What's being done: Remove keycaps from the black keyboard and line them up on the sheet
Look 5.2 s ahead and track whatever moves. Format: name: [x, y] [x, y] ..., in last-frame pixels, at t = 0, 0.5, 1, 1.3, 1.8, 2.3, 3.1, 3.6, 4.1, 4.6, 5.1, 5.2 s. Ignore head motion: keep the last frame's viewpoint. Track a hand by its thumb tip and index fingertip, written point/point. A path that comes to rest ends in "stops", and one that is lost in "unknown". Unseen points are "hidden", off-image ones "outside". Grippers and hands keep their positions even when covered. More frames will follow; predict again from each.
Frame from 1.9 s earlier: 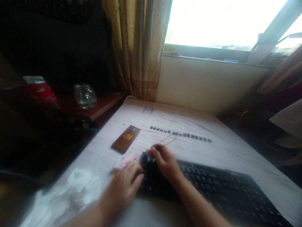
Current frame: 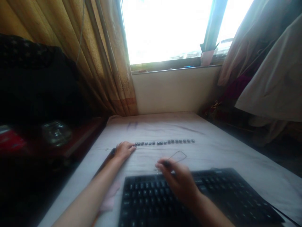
wire keycap puller: [166, 163] [166, 164] [165, 164] [166, 164] [166, 163] [166, 163] [142, 169] [132, 179] [134, 179] [145, 163] [133, 177] [132, 179]
left hand: [134, 148]/[133, 144] [134, 148]/[133, 145] [134, 148]/[133, 145] [135, 144]/[134, 142] [137, 144]/[136, 142] [135, 142]/[135, 139] [120, 187]/[126, 181] [122, 187]/[127, 180] [123, 188]/[127, 179] [124, 189]/[128, 179] [128, 195]/[129, 184] [127, 192]/[129, 186]
right hand: [161, 165]/[158, 164] [160, 166]/[158, 165] [160, 166]/[158, 166] [161, 166]/[158, 165] [161, 165]/[159, 165] [161, 165]/[159, 166] [138, 175]/[138, 177] [130, 184]/[129, 187] [132, 183]/[131, 186] [138, 168]/[140, 169] [130, 181]/[129, 183] [128, 183]/[126, 186]

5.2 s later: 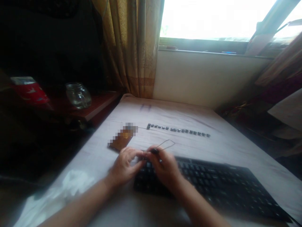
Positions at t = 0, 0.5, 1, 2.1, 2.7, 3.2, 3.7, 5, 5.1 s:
wire keycap puller: [154, 151] [174, 138] [170, 152] hidden [160, 175] [160, 175] [160, 175] [173, 153] [176, 142]
black keycap: [144, 159] [143, 158] [139, 150] [146, 155] [153, 128] stops
left hand: [143, 161]/[145, 157] [143, 159]/[142, 156] [137, 153]/[138, 148] [143, 159]/[146, 153] [137, 151]/[139, 145] [138, 152]/[140, 146] [137, 153]/[140, 146] [142, 155]/[144, 149] [142, 155]/[144, 149]
right hand: [150, 153]/[147, 155] [168, 140]/[166, 138] [172, 155]/[174, 162] [149, 160]/[145, 157] [155, 129]/[155, 127] [153, 130]/[153, 128] [155, 129]/[155, 127] [177, 164]/[168, 156] [175, 156]/[169, 151]

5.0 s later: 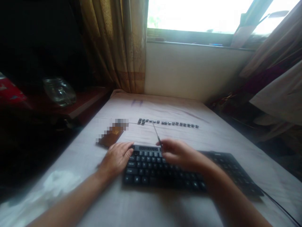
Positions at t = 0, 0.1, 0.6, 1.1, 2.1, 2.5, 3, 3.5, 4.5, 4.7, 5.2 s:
wire keycap puller: [161, 145] [163, 134] [149, 138] [143, 144] [152, 132] [151, 134] [154, 170] hidden hidden hidden hidden
right hand: [165, 155]/[157, 148] [162, 148]/[157, 144] [143, 146]/[145, 146] [140, 148]/[141, 152] [145, 135]/[146, 138] [152, 140]/[152, 142] [153, 166]/[156, 166] [142, 151]/[139, 148] [139, 153]/[136, 150] [139, 153]/[137, 151] [135, 154]/[137, 152]

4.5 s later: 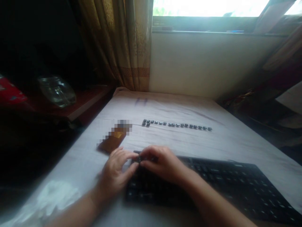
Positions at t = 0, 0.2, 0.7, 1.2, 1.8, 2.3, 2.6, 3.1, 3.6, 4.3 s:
black keycap: [140, 160] [139, 159] [138, 160] [137, 158] [135, 160] [154, 130] [153, 126] stops
left hand: [134, 163]/[137, 157] [135, 163]/[138, 157] [135, 162]/[139, 157] [135, 162]/[141, 158] [135, 161]/[143, 162] [134, 161]/[140, 161] [133, 162]/[140, 162] [134, 162]/[140, 163] [133, 162]/[140, 162] [136, 159]/[138, 148]
right hand: [143, 164]/[141, 160] [143, 163]/[142, 161] [140, 165]/[142, 162] [139, 161]/[135, 157] [138, 163]/[134, 159] [155, 133]/[152, 132] [155, 127]/[154, 126] [154, 126]/[152, 124] [159, 129]/[157, 130] [175, 193]/[171, 192]

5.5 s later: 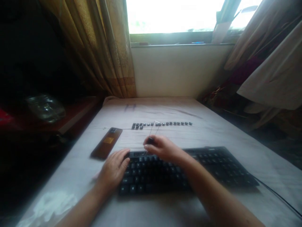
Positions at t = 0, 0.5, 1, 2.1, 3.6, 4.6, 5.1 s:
wire keycap puller: [151, 141] [142, 149] [143, 148] [147, 148] [155, 170] hidden hidden
left hand: [127, 160]/[130, 151] [127, 160]/[129, 152] [127, 160]/[130, 152] [126, 160]/[129, 151] [125, 162]/[127, 160] [125, 167]/[129, 158] [126, 167]/[129, 157]
right hand: [145, 146]/[145, 147] [140, 155]/[140, 156] [140, 154]/[142, 156] [147, 155]/[152, 159] [159, 173]/[161, 173] [132, 167]/[131, 172] [133, 167]/[132, 169]

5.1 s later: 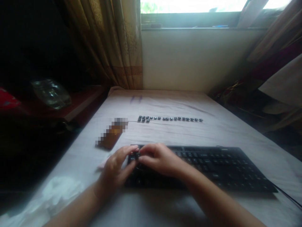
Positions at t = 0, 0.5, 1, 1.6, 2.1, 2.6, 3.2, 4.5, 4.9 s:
wire keycap puller: hidden hidden hidden hidden [161, 170] [161, 170] [161, 170] [167, 156] [169, 142]
black keycap: [136, 155] [137, 156] [136, 153] [138, 153] [155, 121] [152, 121] stops
left hand: [133, 159]/[137, 149] [134, 160]/[139, 152] [132, 157]/[134, 153] [133, 156]/[136, 152] [130, 152]/[134, 148] stops
right hand: [141, 160]/[139, 162] [140, 158]/[136, 158] [140, 155]/[136, 152] [140, 158]/[136, 155] [157, 124]/[155, 121] [154, 123]/[152, 120] [155, 122]/[153, 118] [178, 166]/[174, 168] [165, 149]/[164, 149]

